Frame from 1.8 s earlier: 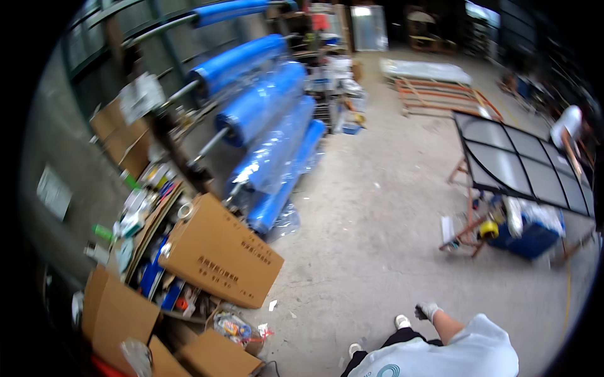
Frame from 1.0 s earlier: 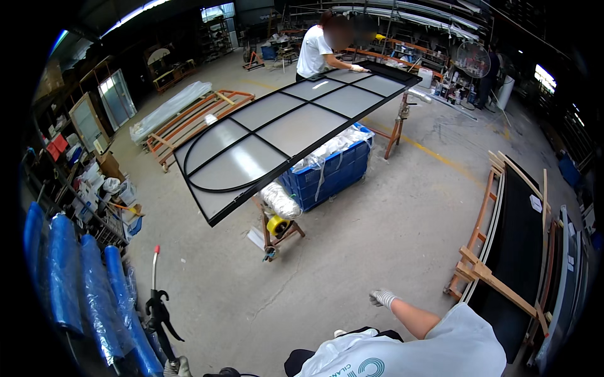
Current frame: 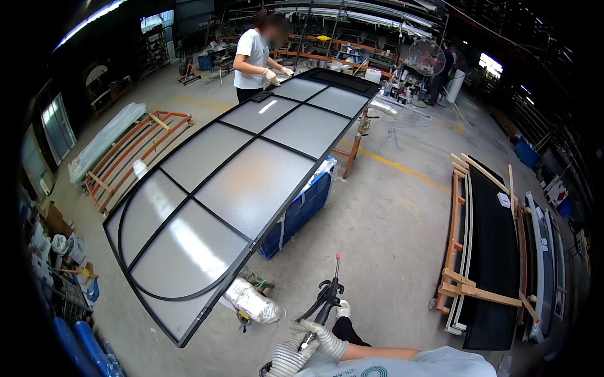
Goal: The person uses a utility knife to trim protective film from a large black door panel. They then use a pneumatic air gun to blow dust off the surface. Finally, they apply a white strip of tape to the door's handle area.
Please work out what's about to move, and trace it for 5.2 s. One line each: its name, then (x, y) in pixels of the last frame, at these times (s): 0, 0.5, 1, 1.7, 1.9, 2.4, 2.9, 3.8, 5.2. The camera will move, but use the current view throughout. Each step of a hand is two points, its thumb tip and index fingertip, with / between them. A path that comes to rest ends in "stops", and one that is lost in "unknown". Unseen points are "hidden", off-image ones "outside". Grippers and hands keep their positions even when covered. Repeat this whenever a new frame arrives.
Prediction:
black air blow gun with red tip and blue hose: (329, 296) (317, 232) (321, 186) (285, 171) (276, 165) (287, 160) (293, 163) (268, 155) (345, 126)
left hand: (312, 343)/(307, 330) (336, 269)/(328, 265) (326, 223)/(321, 218) (297, 192)/(289, 194) (295, 183)/(289, 187) (301, 178)/(296, 183) (301, 180)/(297, 188) (275, 240)/(266, 245) (309, 177)/(302, 185)
right hand: (302, 320)/(294, 322) (315, 259)/(308, 259) (313, 202)/(304, 205) (280, 181)/(277, 188) (275, 174)/(270, 184) (284, 167)/(281, 175) (288, 169)/(281, 179) (271, 159)/(267, 172) (339, 133)/(331, 139)

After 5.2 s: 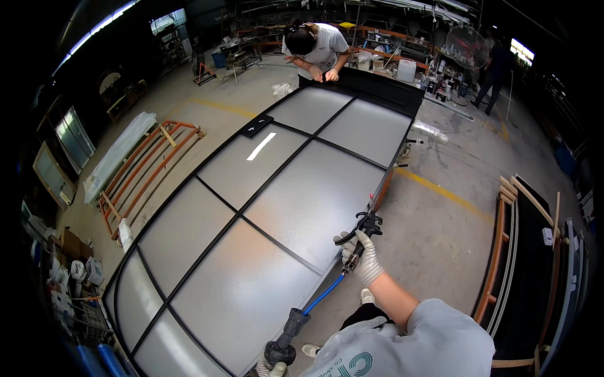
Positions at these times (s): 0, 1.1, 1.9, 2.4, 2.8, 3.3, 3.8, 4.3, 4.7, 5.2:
black air blow gun with red tip and blue hose: (366, 229) (412, 145) (335, 137) (332, 130) (275, 162) (318, 123) (344, 127) (395, 138) (429, 145) (435, 132)
left hand: (285, 364)/(283, 351) (341, 216)/(337, 216) (339, 190)/(337, 201) (332, 216)/(333, 226) (326, 223)/(330, 235) (331, 202)/(331, 211) (334, 205)/(334, 212) (349, 210)/(350, 214) (370, 183)/(368, 190) (395, 170)/(391, 185)
right hand: (358, 229)/(343, 234) (410, 154)/(397, 156) (337, 139)/(329, 151) (329, 140)/(324, 151) (279, 172)/(283, 182) (315, 133)/(313, 144) (344, 133)/(332, 145) (392, 148)/(387, 152) (424, 155)/(420, 159) (426, 133)/(421, 137)

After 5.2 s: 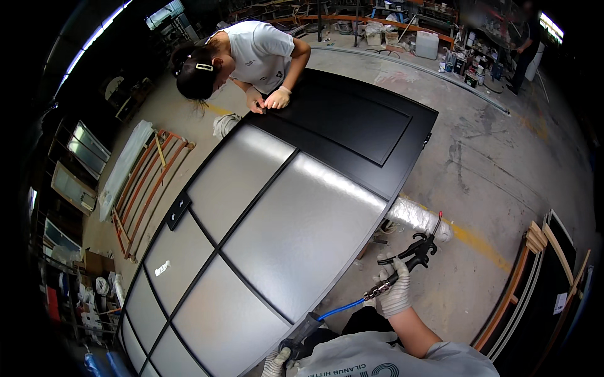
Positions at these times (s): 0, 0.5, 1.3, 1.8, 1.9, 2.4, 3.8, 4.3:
black air blow gun with red tip and blue hose: (419, 253) (403, 230) (410, 160) (345, 146) (349, 141) (322, 144) (383, 167) (389, 188)
left hand: (289, 350)/(296, 345) (281, 334)/(289, 329) (310, 275)/(288, 267) (311, 276)/(295, 273) (306, 276)/(290, 272) (299, 274)/(284, 273) (297, 284)/(287, 279) (284, 293)/(286, 291)
right hand: (398, 258)/(390, 257) (388, 236)/(381, 239) (404, 165)/(398, 173) (341, 149)/(334, 161) (341, 144)/(333, 156) (319, 155)/(314, 169) (374, 173)/(363, 179) (375, 187)/(363, 191)

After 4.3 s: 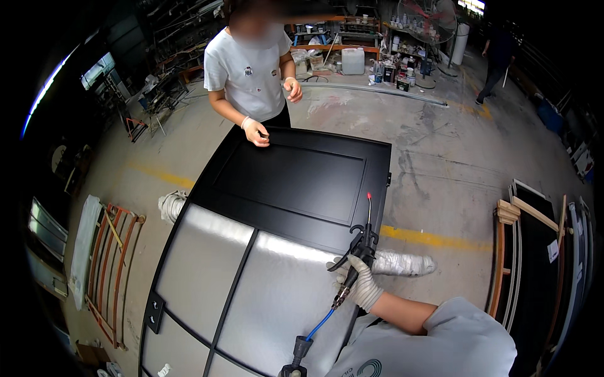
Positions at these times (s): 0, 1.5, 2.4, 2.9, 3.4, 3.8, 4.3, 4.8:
black air blow gun with red tip and blue hose: (362, 247) (316, 244) (339, 300) (363, 289) (337, 279) (282, 262) (263, 264) (273, 292)
left hand: (294, 371)/(294, 365) outside/(295, 376) outside outside outside outside outside outside
right hand: (350, 255)/(338, 261) (310, 258)/(303, 268) (320, 304)/(314, 308) (347, 292)/(338, 297) (321, 284)/(316, 290) (273, 271)/(274, 283) (252, 269)/(257, 285) (260, 296)/(273, 310)

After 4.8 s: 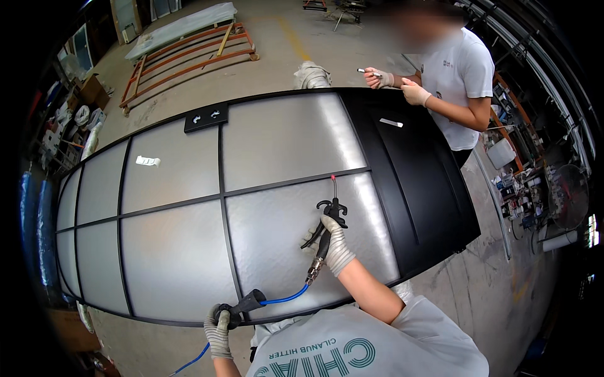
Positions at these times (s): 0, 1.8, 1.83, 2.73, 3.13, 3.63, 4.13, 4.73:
black air blow gun with red tip and blue hose: (330, 219) (402, 290) (406, 288) (453, 271) (455, 274) (451, 264) (455, 262) (421, 238)
left hand: (226, 311)/(221, 304) (329, 327)/(323, 311) (332, 326)/(324, 311) (331, 309)/(316, 302) (338, 307)/(322, 300) (327, 312)/(309, 306) (351, 317)/(315, 298) (362, 336)/(338, 317)
right hand: (323, 211)/(315, 229) (398, 293)/(390, 300) (404, 291)/(393, 300) (450, 264)/(439, 260) (451, 266)/(441, 261) (446, 255)/(432, 253) (451, 254)/(439, 255) (423, 241)/(411, 250)

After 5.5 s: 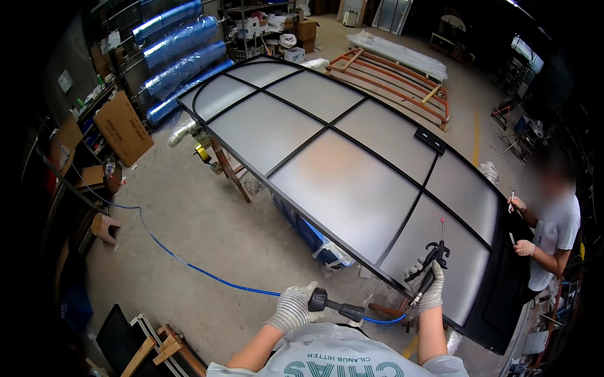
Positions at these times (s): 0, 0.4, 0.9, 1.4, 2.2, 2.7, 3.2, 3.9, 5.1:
black air blow gun with red tip and blue hose: (436, 258) (361, 218) (233, 135) (185, 114) (92, 151) (41, 145) (39, 130) hidden hidden
left hand: (322, 315)/(313, 284) (259, 284)/(245, 260) (180, 220)/(174, 218) (138, 195)/(137, 201) (95, 158)/(98, 160) (46, 146)/(47, 149) (44, 132)/(42, 133) (134, 113)/(137, 115) (242, 66)/(243, 68)
right hand: (437, 261)/(423, 261) (371, 215)/(355, 221) (234, 133)/(222, 140) (176, 117)/(179, 121) (130, 138)/(133, 133) (110, 122)/(110, 119) (124, 140)/(127, 140) (146, 107)/(150, 109) (251, 64)/(256, 65)

